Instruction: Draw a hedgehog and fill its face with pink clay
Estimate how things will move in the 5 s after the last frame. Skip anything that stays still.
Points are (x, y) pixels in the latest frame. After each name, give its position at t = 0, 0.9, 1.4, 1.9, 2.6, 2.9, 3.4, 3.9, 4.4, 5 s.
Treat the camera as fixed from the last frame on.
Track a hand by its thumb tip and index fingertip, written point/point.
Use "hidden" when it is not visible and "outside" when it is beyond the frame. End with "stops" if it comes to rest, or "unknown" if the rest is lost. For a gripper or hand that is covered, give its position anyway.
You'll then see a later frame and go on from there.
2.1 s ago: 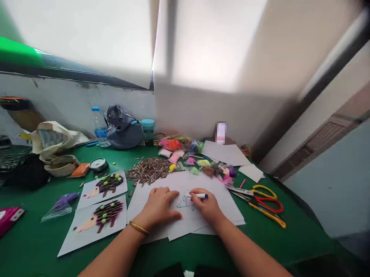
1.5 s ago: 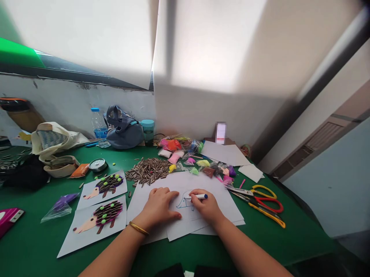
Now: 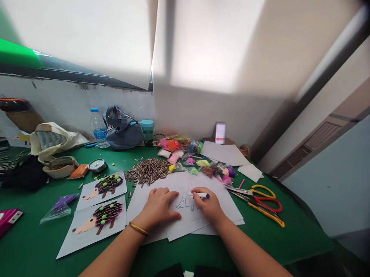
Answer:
right hand: (195, 193)/(192, 193) (197, 193)/(193, 194) (196, 196)/(192, 197) (198, 195)/(194, 197) (196, 198)/(192, 200) (197, 198)/(193, 200) (198, 197)/(195, 200) (197, 202)/(193, 204) (198, 199)/(195, 201) (202, 198)/(198, 202)

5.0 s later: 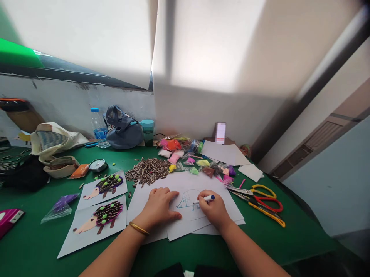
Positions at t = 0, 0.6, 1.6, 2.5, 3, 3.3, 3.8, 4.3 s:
right hand: (202, 198)/(198, 202) (200, 194)/(196, 195) (200, 194)/(197, 194) (202, 192)/(198, 191) (203, 193)/(199, 193) (202, 194)/(198, 194) (203, 196)/(198, 197) (202, 198)/(197, 199)

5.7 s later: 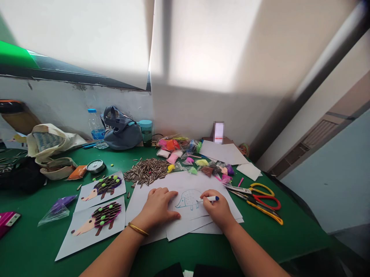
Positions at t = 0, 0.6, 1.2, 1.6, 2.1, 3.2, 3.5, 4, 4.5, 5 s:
right hand: (205, 198)/(202, 201) (204, 196)/(200, 197) (203, 195)/(199, 195) (204, 194)/(200, 192) (204, 193)/(200, 191) (206, 192)/(202, 192) (204, 194)/(201, 193) (206, 194)/(202, 196) (207, 197)/(203, 198) (209, 198)/(205, 200)

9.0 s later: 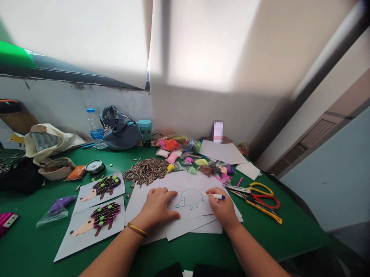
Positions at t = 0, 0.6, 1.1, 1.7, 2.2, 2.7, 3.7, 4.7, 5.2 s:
white marker with blue end: (214, 195) (219, 193) (214, 189) (196, 190) hidden (193, 186) (204, 169) (205, 176) (205, 176)
left hand: (179, 218)/(177, 195) (179, 217)/(177, 194) (170, 194)/(175, 186) (180, 204)/(181, 203) (180, 204)/(179, 204) (181, 202)/(180, 205) (170, 196)/(173, 189) (174, 200)/(173, 190) (174, 199)/(173, 190)
right hand: (211, 194)/(207, 195) (213, 190)/(209, 191) (210, 191)/(208, 189) (199, 199)/(196, 201) (200, 198)/(195, 201) (195, 205)/(191, 203) (211, 181)/(205, 177) (203, 187)/(198, 185) (204, 188)/(198, 186)

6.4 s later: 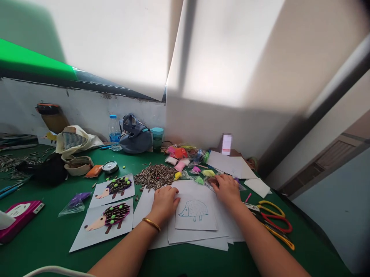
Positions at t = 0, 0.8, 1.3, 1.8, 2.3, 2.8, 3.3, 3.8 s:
small bag of brown clay: (213, 182) (194, 199) (194, 202) (192, 201) (192, 204) (189, 204) (190, 205) (192, 206)
left hand: (177, 198)/(178, 194) (188, 197)/(187, 194) (186, 201)/(190, 200) (190, 203)/(193, 200) (190, 203)/(188, 202) stops
right hand: (215, 183)/(214, 178) (196, 204)/(193, 193) (195, 205)/(194, 200) (195, 203)/(193, 202) (190, 207)/(190, 202) (190, 206)/(188, 202) (193, 205)/(189, 204) (192, 208)/(191, 203)

